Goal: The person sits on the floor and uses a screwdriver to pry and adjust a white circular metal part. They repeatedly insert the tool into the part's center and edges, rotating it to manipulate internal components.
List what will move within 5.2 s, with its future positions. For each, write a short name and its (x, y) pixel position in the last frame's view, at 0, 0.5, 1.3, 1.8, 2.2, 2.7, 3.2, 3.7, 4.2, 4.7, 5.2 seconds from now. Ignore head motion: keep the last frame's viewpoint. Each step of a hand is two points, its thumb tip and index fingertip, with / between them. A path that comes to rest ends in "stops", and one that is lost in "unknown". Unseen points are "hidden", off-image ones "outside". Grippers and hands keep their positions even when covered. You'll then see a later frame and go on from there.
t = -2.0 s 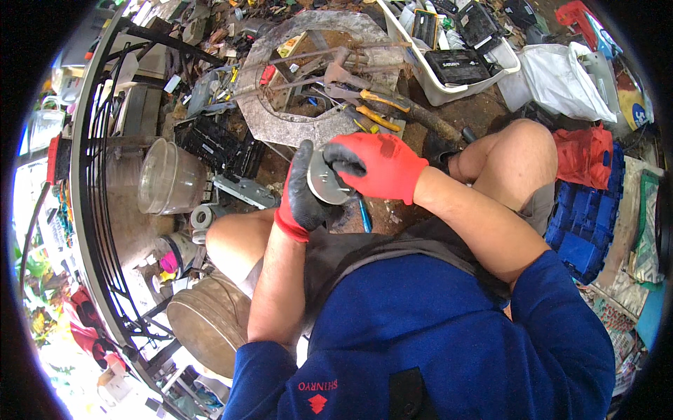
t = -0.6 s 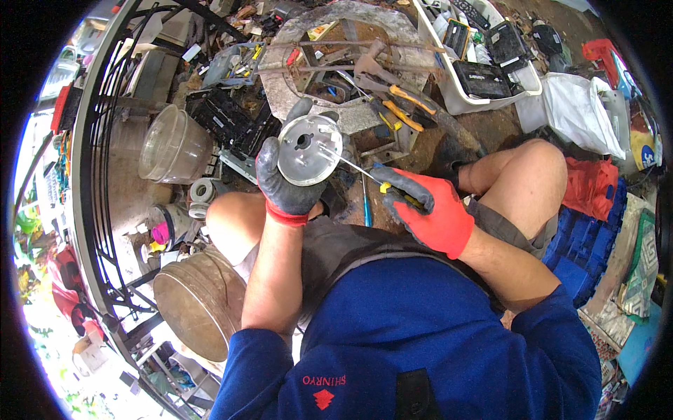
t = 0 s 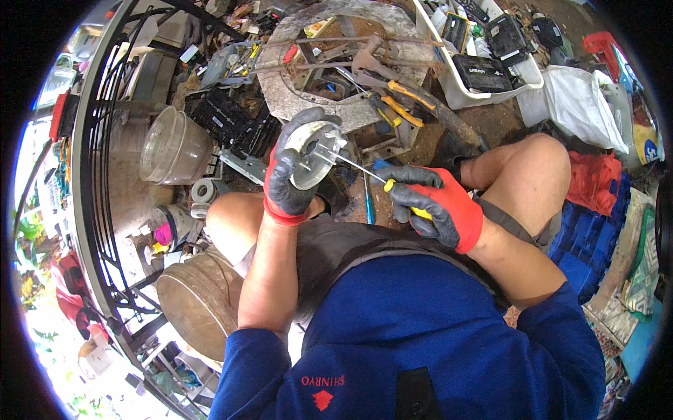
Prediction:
round white metal housing: (314, 154) (320, 154) (328, 153) (340, 156) (346, 157) (347, 157) (348, 157) (354, 160) (357, 162) (360, 163) (363, 165)
yellow and black screwdriver: (387, 184) (389, 179) (390, 175) (388, 172) (385, 165) (386, 166) (387, 166) (393, 167) (395, 167) (451, 176) (452, 179)
left hand: (285, 155)/(318, 111) (300, 152)/(324, 117) (310, 142)/(326, 116) (325, 142)/(341, 121) (333, 139)/(346, 122) (337, 139)/(350, 125) (336, 138)/(349, 125) (342, 141)/(357, 131) (352, 150)/(359, 136) (351, 147)/(364, 139) (354, 149)/(365, 140)
right hand: (398, 196)/(383, 191) (396, 188)/(385, 171) (394, 195)/(394, 169) (396, 188)/(393, 170) (391, 174)/(395, 169) (391, 172)/(392, 156) (385, 176)/(386, 161) (385, 175)/(388, 158) (384, 176)/(387, 158) (384, 174)/(386, 154) (382, 178)/(384, 161)

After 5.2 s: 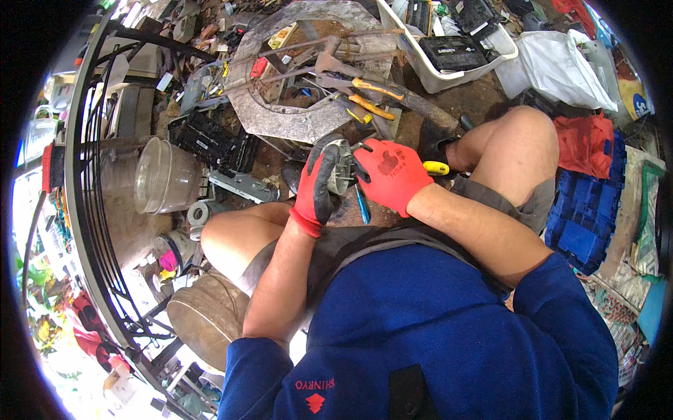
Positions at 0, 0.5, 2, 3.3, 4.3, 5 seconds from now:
round white metal housing: (341, 167) (341, 167) (336, 163) (335, 168) (282, 157) (282, 160)
yellow and black screwdriver: (432, 167) (431, 170) hidden hidden (383, 217) (366, 170)
left hand: (328, 154)/(340, 142) (326, 151)/(341, 140) (315, 143)/(350, 142) (318, 148)/(345, 141) (230, 154)/(279, 117) (230, 153)/(280, 119)
right hand: (362, 178)/(361, 160) (359, 175)/(359, 158) (351, 171)/(351, 147) (346, 178)/(346, 155) (385, 234)/(362, 215) (381, 186)/(368, 156)

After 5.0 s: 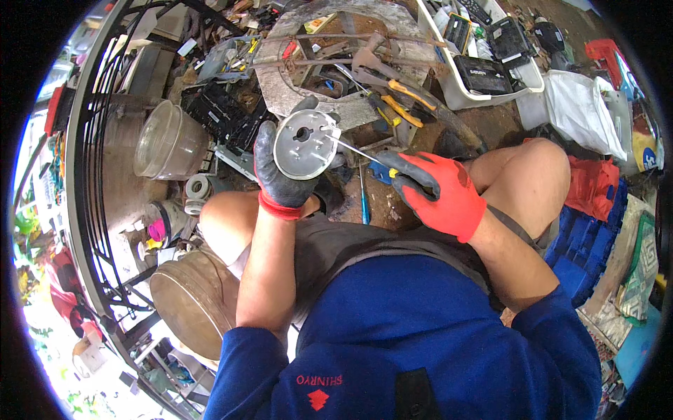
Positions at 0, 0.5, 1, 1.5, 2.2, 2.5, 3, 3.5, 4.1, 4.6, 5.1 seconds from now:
round white metal housing: (306, 145) (311, 146) (314, 147) (319, 148) (332, 150) (338, 150) (345, 155) (347, 153) (351, 157) (356, 159) (367, 167)
left hand: (254, 127)/(311, 103) (259, 127)/(317, 105) (261, 127)/(318, 106) (281, 127)/(324, 108) (318, 132)/(335, 114) (329, 133)/(340, 117) (340, 138)/(348, 123) (342, 137)/(350, 124) (336, 133)/(354, 125) (337, 136)/(367, 137) (357, 152)/(374, 145)
right hand: (403, 190)/(396, 157) (403, 194)/(395, 161) (404, 193)/(395, 162) (405, 191)/(397, 162) (397, 183)/(395, 158) (396, 184)/(394, 166) (391, 181)/(393, 169) (384, 181)/(388, 168) (389, 176)/(389, 149) (374, 176)/(376, 151) (376, 177)/(380, 159)

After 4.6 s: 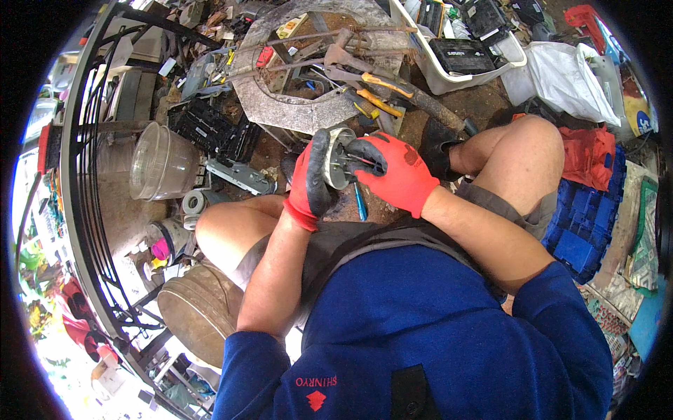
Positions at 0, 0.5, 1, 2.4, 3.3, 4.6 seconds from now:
round white metal housing: (339, 157) (351, 163) (351, 160) (348, 154) (226, 155) (281, 149)
yellow and black screwdriver: (370, 163) (375, 157) (376, 153) (383, 154) (380, 156) (360, 156)
left hand: (317, 137)/(348, 134) (338, 150)/(356, 141) (344, 149)/(353, 139) (361, 158)/(357, 128) (189, 172)/(215, 132) (225, 148)/(270, 108)
right hand: (358, 172)/(358, 147) (361, 173)/(363, 154) (364, 169)/(363, 151) (363, 162)/(360, 145) (336, 118)/(337, 107) (377, 173)/(359, 141)

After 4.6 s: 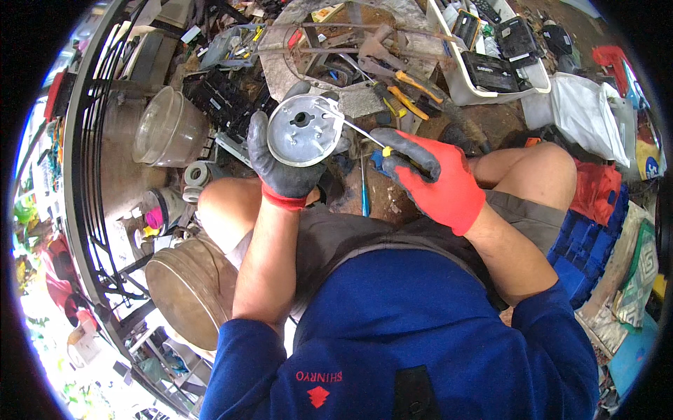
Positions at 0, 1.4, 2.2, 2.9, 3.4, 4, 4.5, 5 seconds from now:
round white metal housing: (304, 130) (322, 144) (322, 136) (323, 136) (329, 138) (340, 141) (346, 142) (346, 143)
yellow and black screwdriver: (386, 150) (393, 158) (394, 137) (391, 135) (394, 143) (387, 144) stops
left hand: (246, 119)/(299, 87) (304, 125)/(328, 109) (301, 115)/(323, 101) (302, 116)/(323, 104) (310, 116)/(330, 105) (333, 123)/(342, 109) stops
right hand: (400, 170)/(387, 135) (398, 174)/(398, 164) (400, 136)/(403, 131) (395, 145)/(395, 130) (393, 147)/(390, 137) (389, 154)/(390, 151) (384, 150)/(389, 146) (384, 149)/(391, 136)

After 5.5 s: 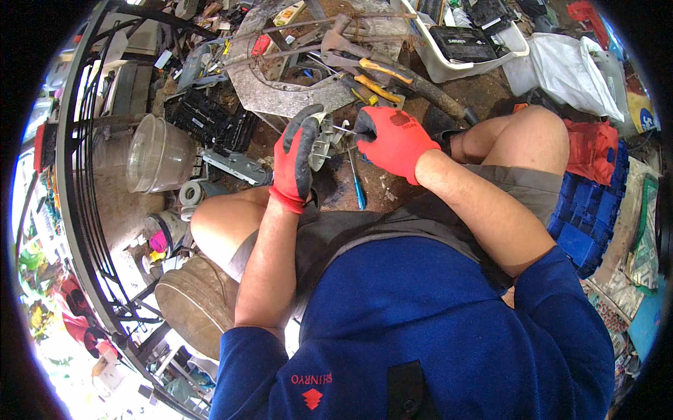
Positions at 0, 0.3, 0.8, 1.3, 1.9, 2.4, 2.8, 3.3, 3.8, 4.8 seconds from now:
yellow and black screwdriver: (361, 134) (359, 132) (354, 130) (351, 128) (390, 132) (425, 138) (424, 130) (355, 134) (361, 140) hidden
left hand: (307, 124)/(320, 109) (314, 124)/(322, 112) (318, 124)/(328, 111) (315, 125)/(326, 111) (289, 118)/(323, 108) (300, 116)/(340, 115) (302, 120)/(341, 118) (304, 118)/(349, 118) (309, 119)/(350, 117) (304, 121)/(340, 119)
right hand: (358, 140)/(366, 123) (359, 144)/(364, 127) (356, 140)/(364, 127) (356, 138)/(361, 120) (352, 131)/(350, 102) (344, 144)/(337, 117) (351, 145)/(343, 123) (346, 143)/(344, 118) (349, 146)/(348, 124) (345, 151)/(343, 133)

